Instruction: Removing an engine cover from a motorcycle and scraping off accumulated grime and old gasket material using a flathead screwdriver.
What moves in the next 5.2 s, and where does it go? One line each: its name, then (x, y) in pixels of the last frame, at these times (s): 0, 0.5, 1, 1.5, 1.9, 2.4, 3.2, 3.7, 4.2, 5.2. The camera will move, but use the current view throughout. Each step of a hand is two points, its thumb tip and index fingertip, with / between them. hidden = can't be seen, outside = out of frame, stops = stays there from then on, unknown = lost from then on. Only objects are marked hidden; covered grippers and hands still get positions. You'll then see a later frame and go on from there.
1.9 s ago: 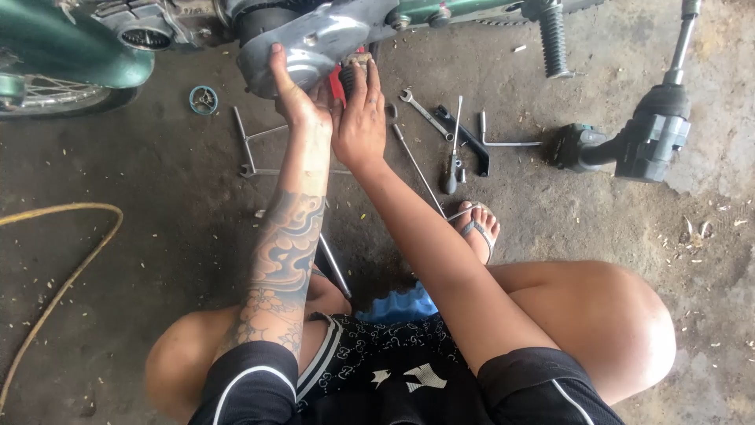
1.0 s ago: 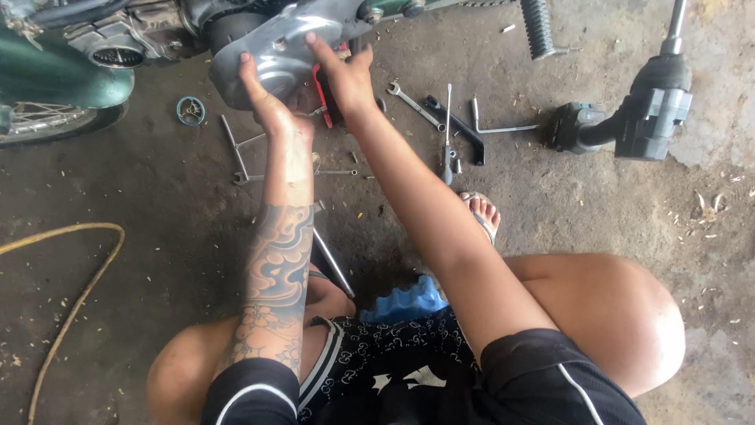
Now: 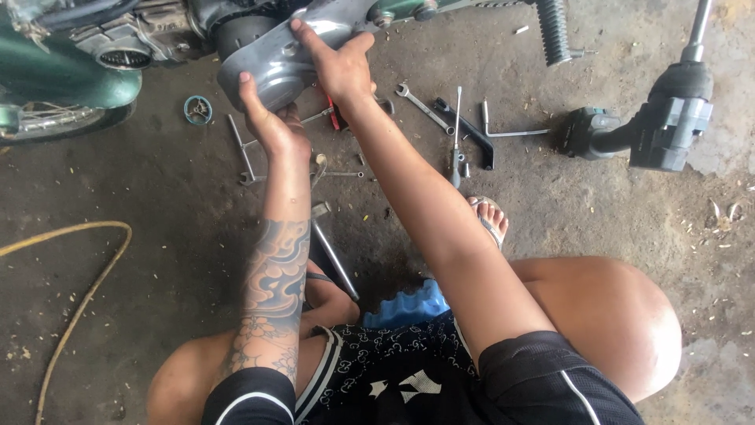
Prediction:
grey metal engine cover: (293, 53) (295, 55) (270, 60) (275, 56) (243, 83) (344, 134) (386, 210) (380, 224) (417, 233) (417, 233)
left hand: (244, 82)/(260, 73) (238, 83)/(253, 71) (227, 83)/(223, 94) (239, 82)/(218, 104) (177, 104)/(188, 97) (266, 121)/(290, 91) (317, 180)/(329, 181) (328, 206)/(329, 213) (306, 245)/(312, 225) (251, 249)/(251, 229)
right hand: (300, 28)/(349, 42) (291, 34)/(356, 33) (267, 46)/(337, 28) (277, 60)/(327, 57) (303, 142)/(332, 120) (463, 128)/(400, 124) (464, 158)/(423, 175) (425, 169)/(423, 174) (529, 193)/(527, 196) (523, 254)/(530, 253)

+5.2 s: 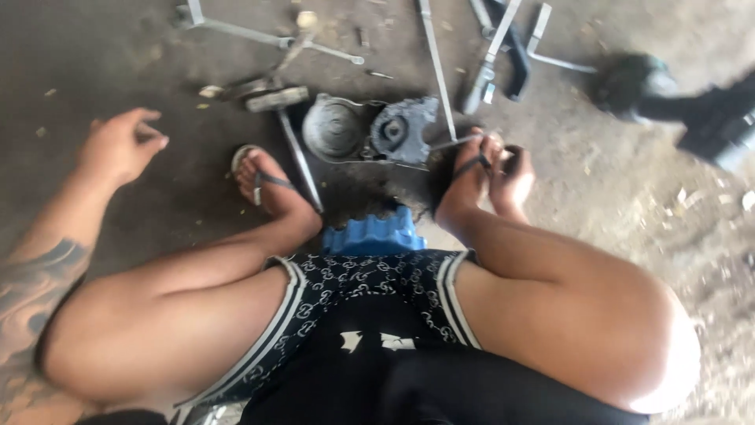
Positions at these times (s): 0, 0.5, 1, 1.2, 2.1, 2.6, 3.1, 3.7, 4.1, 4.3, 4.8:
grey metal engine cover: (368, 130) (368, 130) (348, 110) (343, 103) (347, 64) (387, 140) (751, 93) (654, 104) (681, 103) (690, 98) (751, 77)
flathead screwdriver with dark handle: (491, 59) (491, 59) (467, 30) (477, 53) (455, 33) (478, 40) (561, 91) (634, 137) (669, 141) (653, 135) (665, 113)
left hand: (159, 145)/(155, 119) (157, 176)/(155, 132) (281, 156)/(260, 79) (288, 148)/(250, 73) (314, 154)/(243, 55) (303, 139)/(240, 86) (447, 128)/(466, 58) (515, 147)/(517, 80) (511, 151)/(516, 68) (510, 144)/(523, 58) (528, 129)/(554, 26)
right hand: (498, 153)/(506, 152) (467, 100)/(487, 83) (445, 64)/(462, 57) (443, 94)/(453, 91) (423, 86)/(414, 79) (438, 93)/(441, 74) (666, 140)/(640, 90) (568, 170)/(574, 151) (597, 175)/(589, 164) (580, 168)/(574, 152) (585, 150)/(576, 134)

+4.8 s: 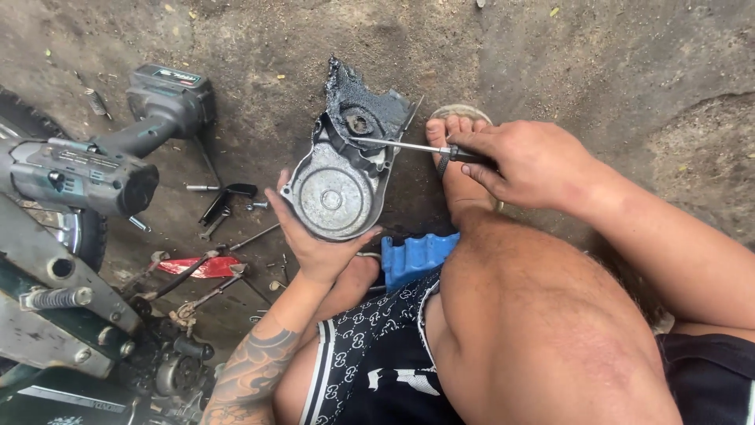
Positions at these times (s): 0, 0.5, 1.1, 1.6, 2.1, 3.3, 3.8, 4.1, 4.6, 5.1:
grey metal engine cover: (344, 162) (337, 163) (340, 163) (343, 158) (352, 164) (353, 165) (356, 161) (353, 162) (355, 167) (357, 150)
flathead screwdriver with dark handle: (425, 148) (408, 161) (398, 163) (427, 116) (411, 156) (391, 161) (383, 127) (425, 143) (384, 164) (381, 98)
left hand: (382, 227)/(271, 191) (379, 224)/(270, 180) (380, 221)/(265, 174) (392, 215)/(266, 156) (376, 232)/(271, 164) (394, 224)/(280, 168) (399, 214)/(283, 167) (381, 230)/(272, 160) (382, 234)/(273, 176) (397, 228)/(282, 175)
right hand: (470, 168)/(457, 140) (435, 183)/(421, 154) (421, 187)/(412, 157) (433, 170)/(432, 138) (439, 175)/(427, 152) (416, 183)/(417, 156) (396, 166)/(406, 148) (455, 166)/(450, 155) (406, 185)/(422, 174) (393, 148)/(412, 145)

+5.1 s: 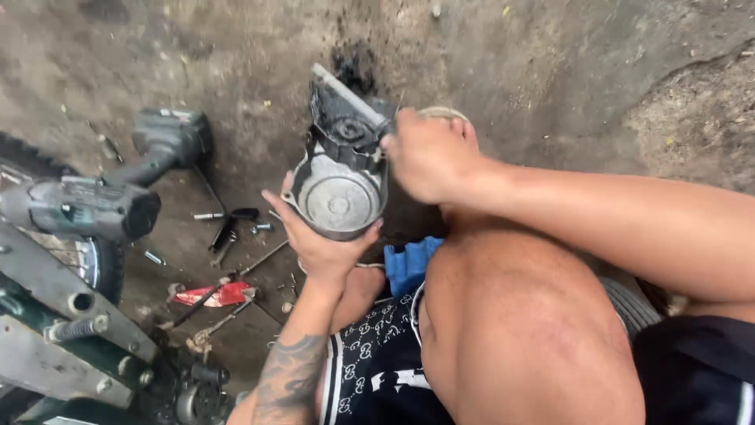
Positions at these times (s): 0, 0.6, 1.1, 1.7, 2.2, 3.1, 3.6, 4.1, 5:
flathead screwdriver with dark handle: (363, 106) (381, 163) (381, 153) (377, 161) (385, 111) (348, 110) (382, 130) (390, 144) (382, 120)
left hand: (394, 232)/(275, 202) (380, 240)/(269, 200) (384, 236)/(271, 199) (386, 237)/(272, 201) (380, 241)/(271, 204) (376, 238)/(272, 195) (376, 240)/(275, 198) (381, 242)/(275, 200) (382, 244)/(276, 201)
right hand: (382, 153)/(404, 144) (405, 178)/(417, 164) (407, 177)/(416, 149) (397, 176)/(411, 168) (419, 134)/(433, 134) (399, 109)/(411, 114) (420, 144)/(442, 135) (415, 162)/(415, 145) (408, 140)/(414, 130)

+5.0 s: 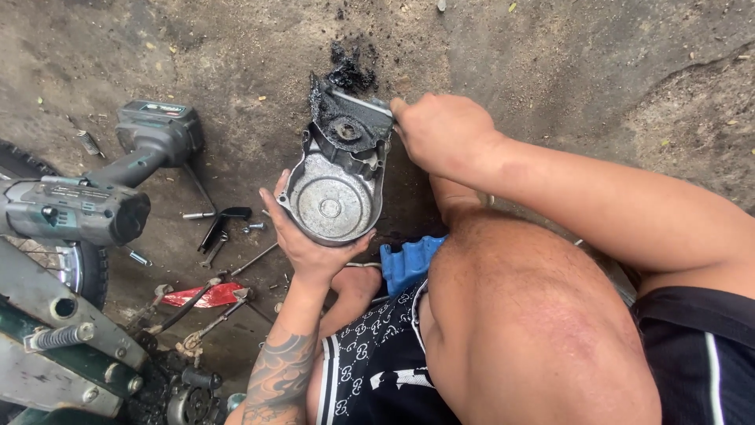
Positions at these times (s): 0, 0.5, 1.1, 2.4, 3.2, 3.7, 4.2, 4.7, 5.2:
flathead screwdriver with dark handle: (375, 106) (384, 129) (369, 120) (354, 137) (341, 108) (360, 140) (352, 142) (363, 142) (356, 139)
right hand: (403, 128)/(409, 117) (416, 144)/(424, 136) (408, 143)/(416, 136) (365, 158)/(390, 139) (369, 127)/(372, 113) (392, 157)/(394, 149) (378, 160)/(378, 147) (384, 157)/(383, 142) (377, 159)/(374, 143)

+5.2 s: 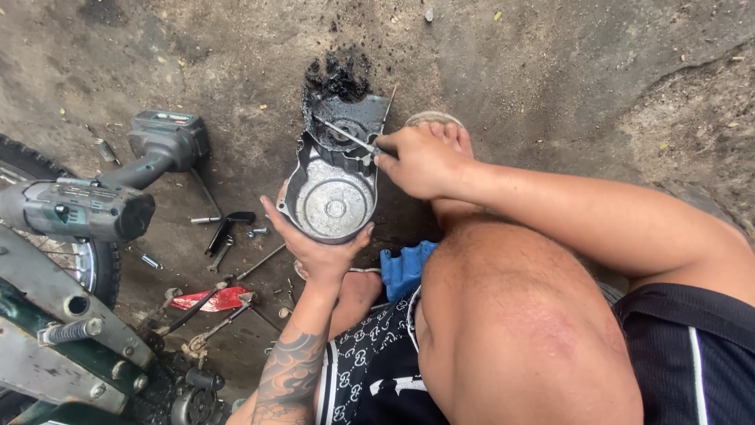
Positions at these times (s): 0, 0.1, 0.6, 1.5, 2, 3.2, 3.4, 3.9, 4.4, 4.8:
flathead screwdriver with dark handle: (360, 143) (364, 145) (382, 131) (391, 130) (385, 157) (383, 154) (378, 158) (372, 153) (370, 154) (368, 142)
right hand: (380, 162)/(378, 147) (379, 155)/(381, 144) (418, 143)/(407, 126) (421, 151)/(404, 133) (415, 170)/(396, 154) (409, 164)/(396, 151) (405, 172)/(393, 152) (394, 166)/(386, 147) (397, 170)/(385, 151) (395, 164)/(386, 148)

